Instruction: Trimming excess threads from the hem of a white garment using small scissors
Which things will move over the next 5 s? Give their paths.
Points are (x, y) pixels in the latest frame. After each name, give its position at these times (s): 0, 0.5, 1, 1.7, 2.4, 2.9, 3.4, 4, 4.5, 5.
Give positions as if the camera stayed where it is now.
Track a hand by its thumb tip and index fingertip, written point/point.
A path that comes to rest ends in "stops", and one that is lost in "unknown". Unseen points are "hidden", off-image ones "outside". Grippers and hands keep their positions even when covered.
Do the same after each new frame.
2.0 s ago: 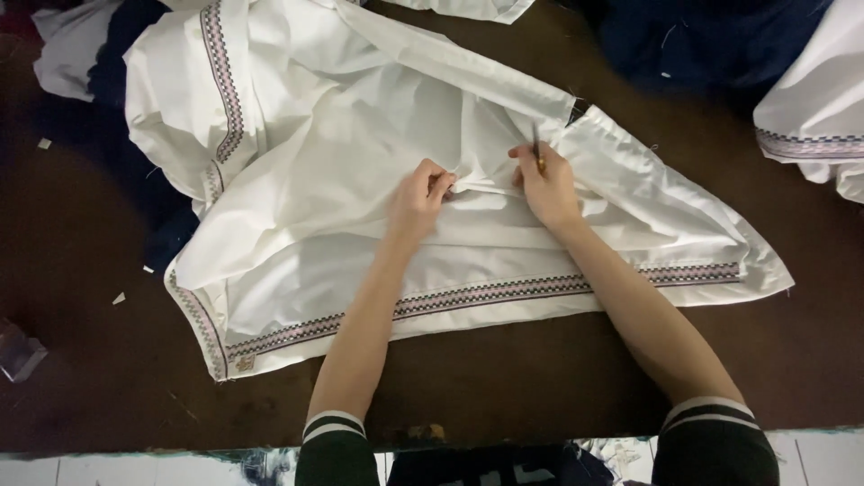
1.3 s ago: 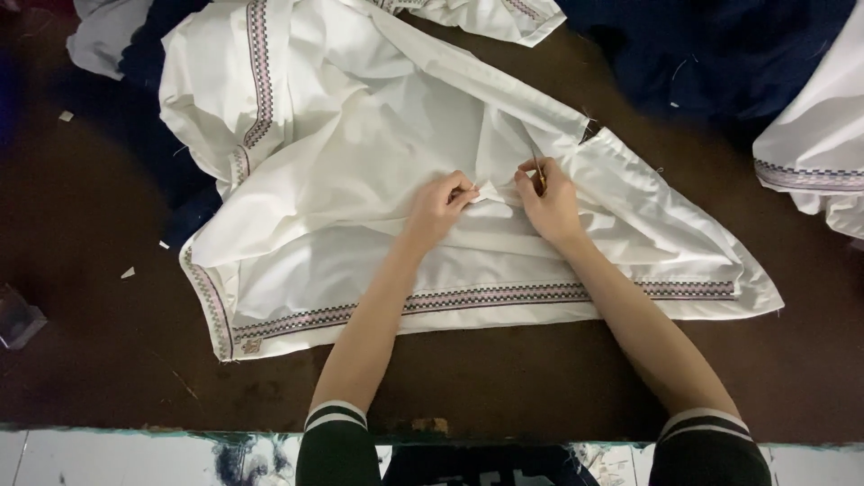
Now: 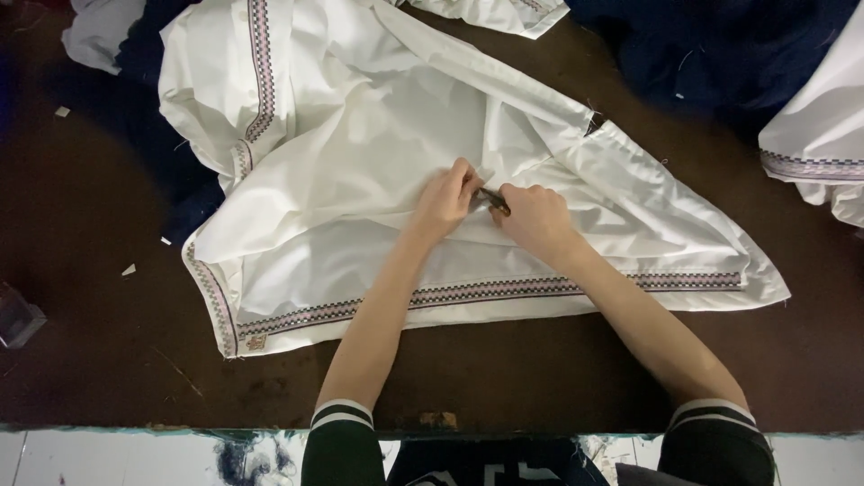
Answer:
white garment with embroidered trim: (412, 182) (415, 184) (418, 184) (417, 181) (433, 182) (399, 184) (406, 207) (416, 210) stops
small thread scissors: (497, 201) (495, 201) (493, 200) (661, 191) (816, 292) (718, 294) (811, 320) (734, 255) (424, 334) (433, 330)
left hand: (472, 184)/(471, 181) (476, 182)/(470, 182) (477, 181)/(469, 182) (647, 357)/(640, 351) (444, 298)/(455, 284) (317, 327)/(308, 301) (236, 343)/(237, 345) (281, 303)/(271, 290) (307, 315)/(284, 278) (308, 314)/(284, 275)
right hand: (493, 217)/(509, 207) (497, 217)/(511, 204) (499, 214)/(509, 205) (642, 200)/(668, 206) (798, 284)/(802, 285) (712, 301)/(724, 272) (801, 312)/(784, 300) (716, 242)/(725, 242) (436, 332)/(431, 308) (447, 326)/(445, 304)

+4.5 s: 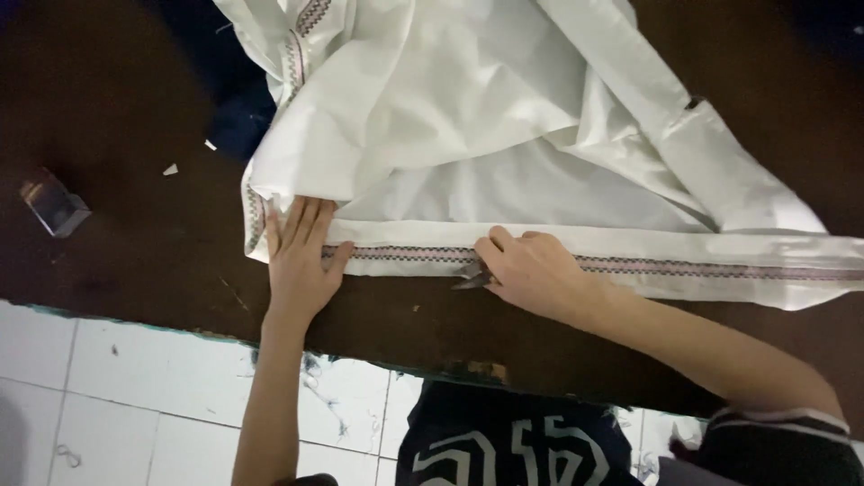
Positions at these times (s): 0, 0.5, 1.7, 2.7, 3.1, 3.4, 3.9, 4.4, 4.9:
small thread scissors: (477, 279) (485, 276) (473, 285) (588, 288) (503, 282) (522, 317) (617, 299) (534, 275) (561, 289)
left hand: (352, 240)/(331, 197) (353, 239)/(331, 193) (340, 222)/(320, 198) (392, 226)/(390, 214) (435, 226)/(432, 192) (442, 228)/(435, 186) stops
right hand: (489, 279)/(489, 253) (501, 274)/(502, 250) (498, 271)/(496, 260) (601, 292)/(587, 267) (516, 291)/(524, 270) (531, 302)/(531, 294) (622, 306)/(606, 274) (525, 285)/(547, 277) (557, 299)/(575, 295)

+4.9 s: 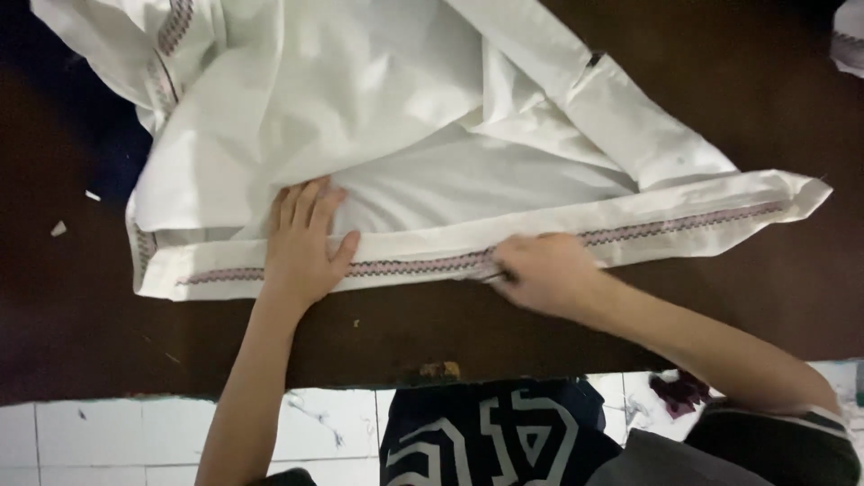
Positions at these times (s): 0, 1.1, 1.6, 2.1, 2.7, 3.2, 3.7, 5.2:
white garment with embroidered trim: (381, 138) (361, 130) (381, 141) (381, 137) (379, 141) (380, 135) (381, 136) (369, 141)
small thread scissors: (497, 273) (527, 277) (506, 275) (484, 273) (650, 252) (597, 272) (604, 280) (670, 277)
torn white backing strips: hidden hidden hidden hidden hidden (574, 276) (613, 318) hidden
left hand: (359, 234)/(343, 195) (372, 240)/(355, 197) (367, 242)/(354, 202) (369, 243)/(352, 202) (365, 243)/(350, 202) (364, 243)/(350, 203) (330, 241)/(329, 201) (475, 282)/(471, 215)
right hand: (494, 284)/(511, 276) (520, 274)/(531, 272) (721, 242)/(721, 243) (482, 286)/(510, 267) (650, 250)/(658, 246) (592, 279)/(598, 264) (603, 293)/(594, 296) (650, 275)/(658, 275)

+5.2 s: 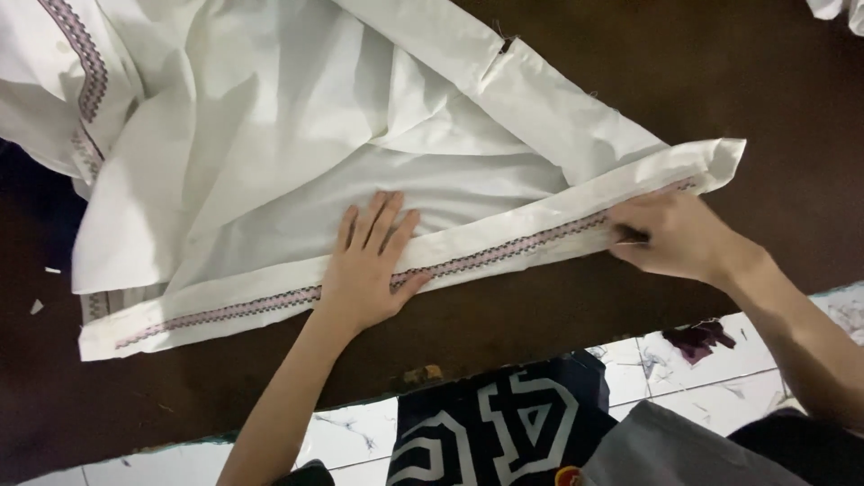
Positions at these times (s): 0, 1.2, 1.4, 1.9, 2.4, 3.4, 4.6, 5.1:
white garment with embroidered trim: (297, 159) (311, 155) (312, 140) (309, 128) (310, 123) (301, 135) stops
small thread scissors: (630, 236) (863, 217) (750, 233) (537, 265) (549, 263) (540, 265) (534, 261) (862, 244)
torn white backing strips: hidden (824, 252) hidden hidden hidden hidden hidden (823, 231)
right hand: (612, 237)/(619, 236) (832, 208)/(805, 211) (658, 238)/(654, 221) (544, 273)/(545, 245) (541, 264)/(557, 251) (550, 273)/(559, 247) (546, 263)/(558, 246) (837, 241)/(811, 229)

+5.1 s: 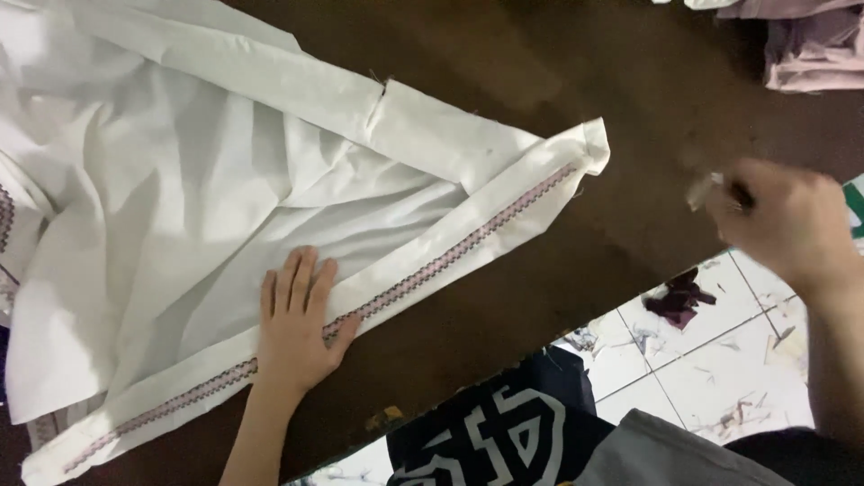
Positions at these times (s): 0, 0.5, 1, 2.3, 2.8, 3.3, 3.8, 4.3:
white garment with embroidered trim: (203, 216) (210, 216) (215, 206) (204, 227) (210, 215) (195, 237) (202, 223) (204, 223)
small thread scissors: (736, 196) (608, 304) (493, 247) (490, 234) (540, 189) (555, 247) (572, 311) (553, 181)
torn white backing strips: (702, 192) (597, 309) hidden hidden hidden hidden (567, 316) (588, 272)
left hand: (357, 316)/(334, 263) (358, 314)/(335, 262) (357, 314)/(334, 261) (362, 323)/(333, 263) (374, 326)/(348, 265) stops
right hand: (716, 198)/(693, 191) (619, 315)/(604, 297) (479, 260)/(505, 223) (506, 243)/(512, 221) (541, 193)/(555, 191) unknown

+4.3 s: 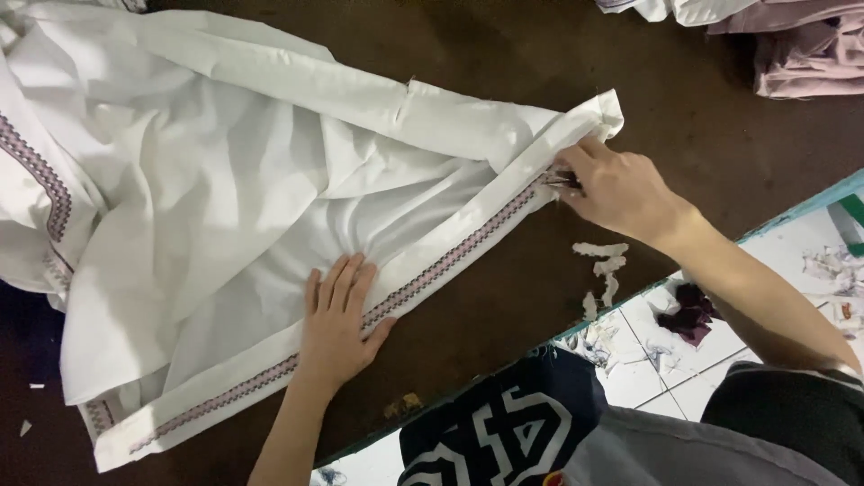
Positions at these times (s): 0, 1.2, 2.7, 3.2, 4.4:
white garment with embroidered trim: (250, 213) (254, 201) stops
small thread scissors: (566, 180) (689, 187) (759, 66) (617, 148) (612, 162)
right hand: (565, 192)/(571, 169) (673, 186)/(670, 166) (753, 84)/(773, 65) (619, 150)/(615, 132) (639, 156)/(611, 138)

